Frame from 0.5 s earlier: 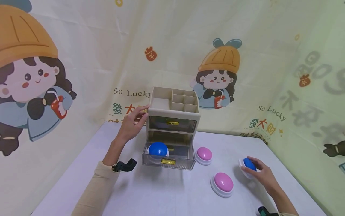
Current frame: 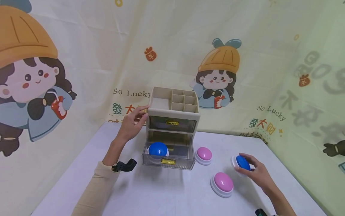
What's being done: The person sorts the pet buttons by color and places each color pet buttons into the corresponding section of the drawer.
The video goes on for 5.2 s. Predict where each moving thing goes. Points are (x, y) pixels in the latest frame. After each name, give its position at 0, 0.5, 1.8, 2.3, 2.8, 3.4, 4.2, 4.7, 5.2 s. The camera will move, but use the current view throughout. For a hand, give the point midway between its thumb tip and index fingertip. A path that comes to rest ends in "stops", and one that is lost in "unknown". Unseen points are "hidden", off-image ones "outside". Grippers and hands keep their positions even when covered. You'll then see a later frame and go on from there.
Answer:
blue pet button: (241, 164) (231, 164) (220, 150) (210, 149) (200, 147) (192, 144) (184, 145) (184, 149) (182, 154)
right hand: (239, 162) (229, 162) (219, 147) (207, 146) (197, 145) (187, 143) (179, 143) (177, 148) (178, 149)

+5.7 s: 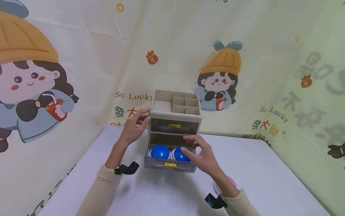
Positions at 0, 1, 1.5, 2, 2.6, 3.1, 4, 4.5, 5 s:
clear drawer with yellow handle: (170, 158) (170, 158) (170, 158) (170, 158) (171, 160) (173, 154) (173, 141) stops
right hand: (182, 145) (176, 166) (170, 179) (169, 181) (169, 173) (171, 164) (172, 145) (171, 150) (170, 156)

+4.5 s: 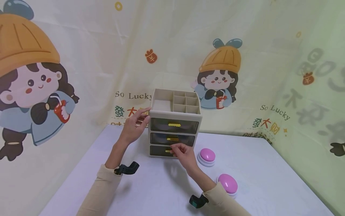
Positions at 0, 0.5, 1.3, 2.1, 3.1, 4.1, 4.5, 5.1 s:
clear drawer with yellow handle: (169, 151) (169, 151) (171, 151) (171, 156) (171, 168) stops
right hand: (171, 148) (170, 154) (171, 154) (170, 161) (172, 186) (196, 170) (202, 162) (203, 156)

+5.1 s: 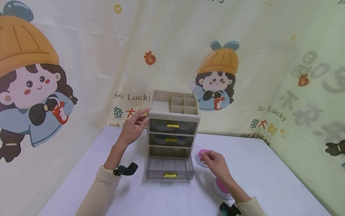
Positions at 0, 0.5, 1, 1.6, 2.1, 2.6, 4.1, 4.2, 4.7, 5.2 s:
pink pet button: (203, 157) (203, 157) (203, 157) (203, 157) (203, 157) (204, 156) (195, 156) (194, 156) (187, 156) (178, 156)
right hand: (202, 157) (202, 155) (203, 153) (202, 153) (203, 157) (203, 155) (193, 155) (192, 155) (184, 156) (176, 156)

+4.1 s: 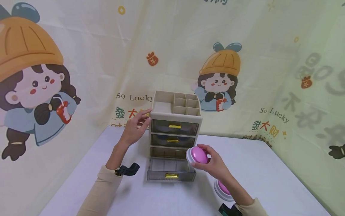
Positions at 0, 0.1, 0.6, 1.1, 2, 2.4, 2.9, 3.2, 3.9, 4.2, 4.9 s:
pink pet button: (197, 157) (196, 157) (188, 157) (180, 157) (165, 158) (163, 160) (161, 166) stops
right hand: (195, 156) (193, 156) (186, 156) (177, 157) (162, 159) (160, 160) (160, 160) (161, 158) (169, 162) (172, 166) (185, 169)

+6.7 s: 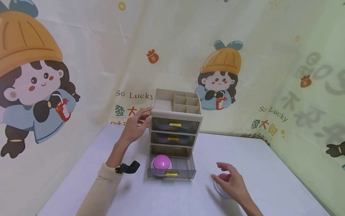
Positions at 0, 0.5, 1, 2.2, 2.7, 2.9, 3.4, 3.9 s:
pink pet button: (223, 185) (223, 185) (223, 183) (218, 181) (214, 174) (213, 170) (205, 170) (199, 168)
right hand: (215, 172) (222, 174) (218, 183) (212, 177) (210, 171) (208, 167) (198, 168) (192, 166)

